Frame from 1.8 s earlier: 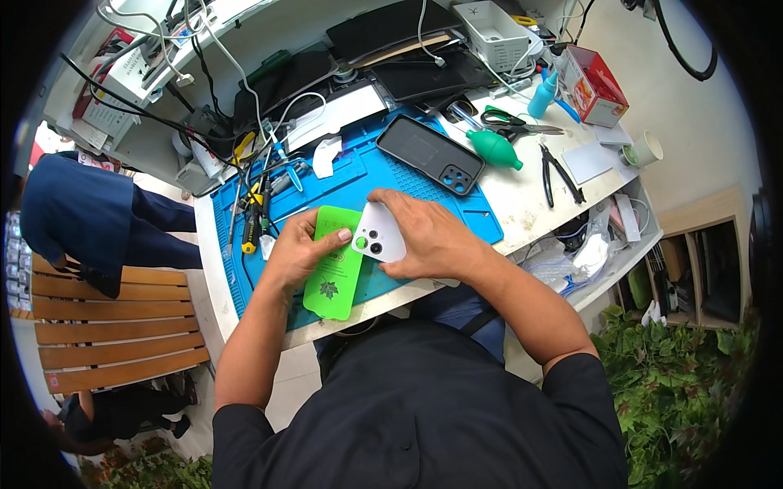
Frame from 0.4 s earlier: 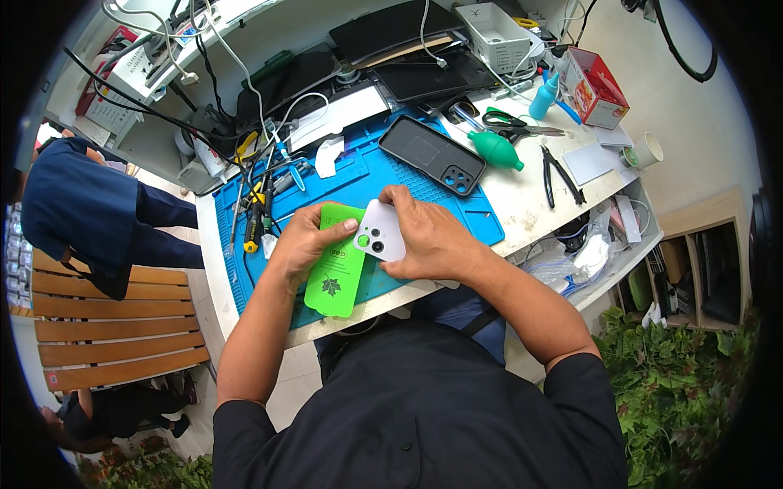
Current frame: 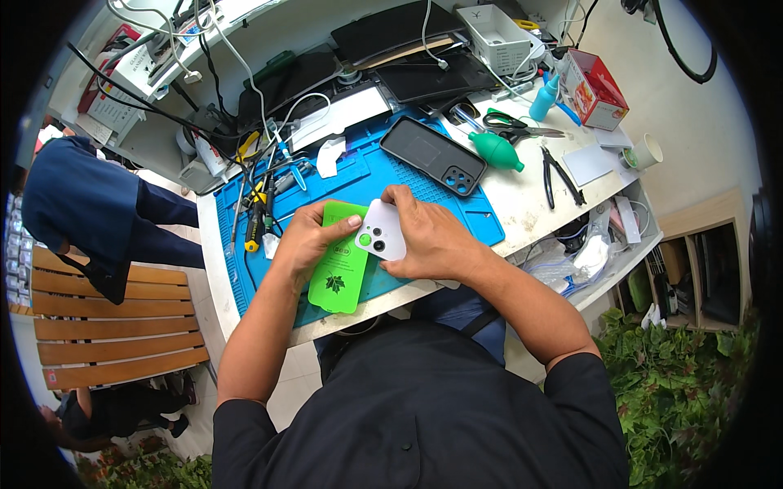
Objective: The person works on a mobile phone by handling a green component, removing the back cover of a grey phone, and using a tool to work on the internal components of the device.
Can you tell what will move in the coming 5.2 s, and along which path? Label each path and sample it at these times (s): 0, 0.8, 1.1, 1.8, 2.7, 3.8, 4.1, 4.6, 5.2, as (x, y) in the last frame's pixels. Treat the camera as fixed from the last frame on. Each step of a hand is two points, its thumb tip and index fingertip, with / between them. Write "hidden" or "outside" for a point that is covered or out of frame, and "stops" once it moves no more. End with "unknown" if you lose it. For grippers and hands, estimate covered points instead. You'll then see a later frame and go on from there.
left hand: (361, 220)/(357, 217) (362, 213)/(357, 214) (362, 209)/(358, 211) (362, 209)/(359, 210) (365, 234)/(360, 234) (371, 233)/(356, 233) (374, 226)/(355, 230) (371, 214)/(358, 224) (366, 235)/(359, 232)

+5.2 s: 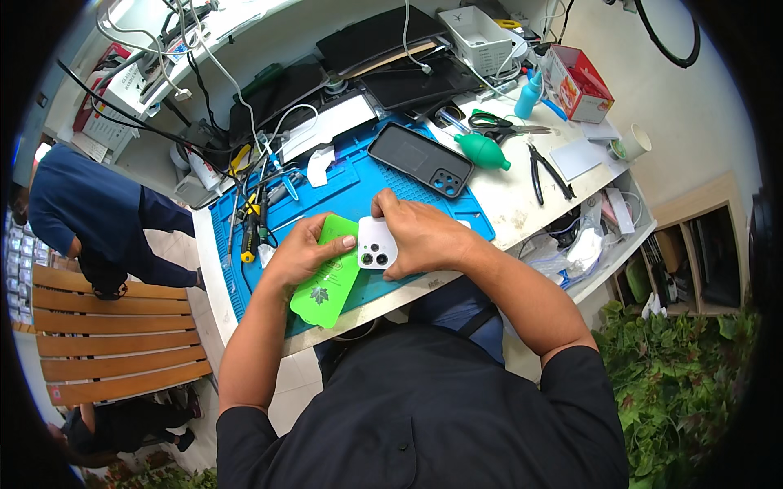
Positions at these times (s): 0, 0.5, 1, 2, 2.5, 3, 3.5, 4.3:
green plastic pry card: (328, 271) (325, 269) (331, 266) (342, 260) (344, 257) stops
left hand: (358, 241)/(351, 239) (358, 242)/(355, 238) (362, 234)/(357, 231) (358, 222)/(351, 222) (355, 217)/(347, 219) (355, 212)/(347, 214) (352, 244)/(352, 222) (354, 243)/(355, 225)

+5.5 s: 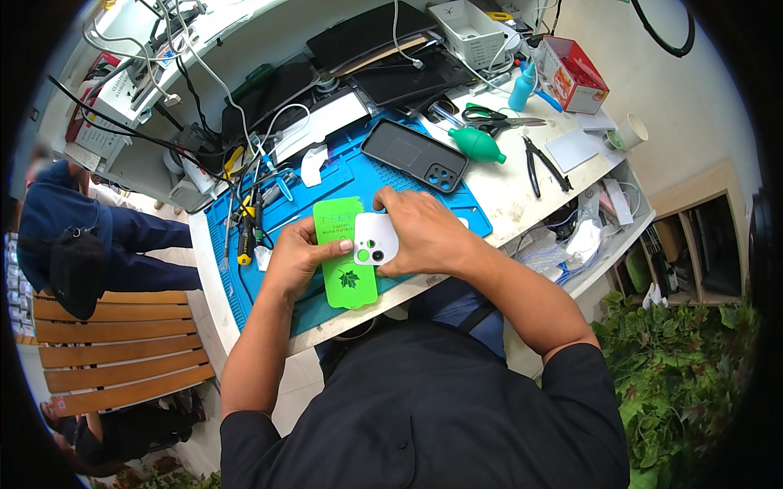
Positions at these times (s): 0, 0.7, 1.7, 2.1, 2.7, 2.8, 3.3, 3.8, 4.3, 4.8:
green plastic pry card: (344, 253) (345, 247) (346, 224) (345, 225) (344, 221) stops
phone with pale grey back cover: (384, 238) (385, 239) (386, 225) (385, 222) stops
left hand: (352, 243)/(347, 227) (353, 217)/(350, 218) (350, 227)/(348, 232) (349, 228)/(348, 234) (345, 225)/(345, 225) (341, 227)/(343, 225) (355, 241)/(349, 227) stops
right hand: (384, 264)/(381, 211) (383, 264)/(384, 212) (380, 249)/(389, 198) (378, 246)/(390, 197) (376, 243)/(388, 192) stops

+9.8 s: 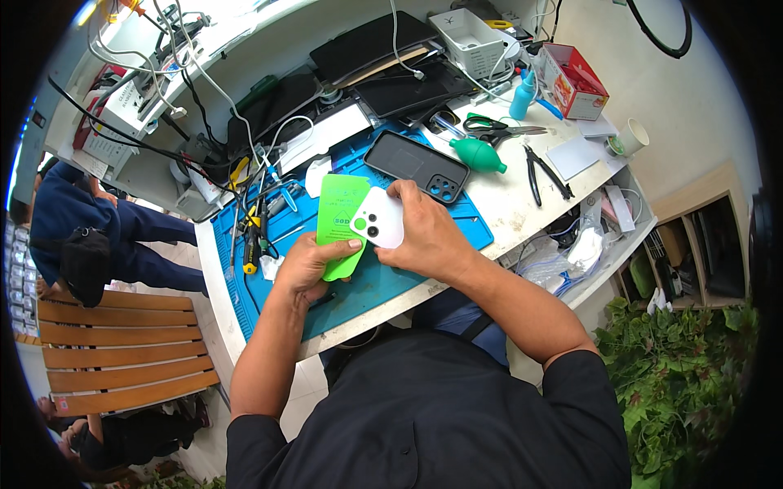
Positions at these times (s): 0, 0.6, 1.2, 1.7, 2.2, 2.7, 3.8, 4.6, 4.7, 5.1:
left hand: (359, 242)/(356, 239) (358, 242)/(356, 237) (362, 240)/(358, 235) (357, 233)/(355, 229) (359, 231)/(357, 226) (360, 241)/(360, 236) (365, 237)/(362, 230) (339, 211)/(340, 208) stops
right hand: (381, 247)/(393, 190) (380, 245)/(392, 190) (377, 241)/(393, 188) (380, 243)/(391, 190) (379, 244)/(393, 190) (386, 253)/(391, 189) (387, 261)/(393, 187) (388, 267)/(385, 193) unknown

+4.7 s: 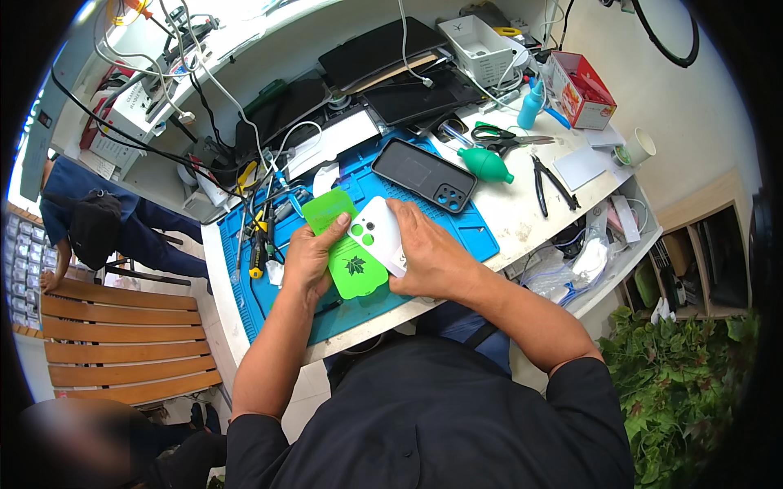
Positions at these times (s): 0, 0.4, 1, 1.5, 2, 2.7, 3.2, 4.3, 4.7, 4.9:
green plastic pry card: (345, 244) (344, 244) (341, 244) (341, 243) (344, 246) (344, 243) (342, 242) (332, 212) (326, 211) (322, 212)
left hand: (346, 216)/(348, 214) (344, 215)/(349, 216) (342, 214)/(347, 215) (345, 216)/(348, 216) (341, 215)/(348, 219) (340, 211)/(343, 210) (335, 207)/(336, 210) (360, 241)/(358, 240) (355, 236)/(355, 236) (354, 234)/(354, 236)

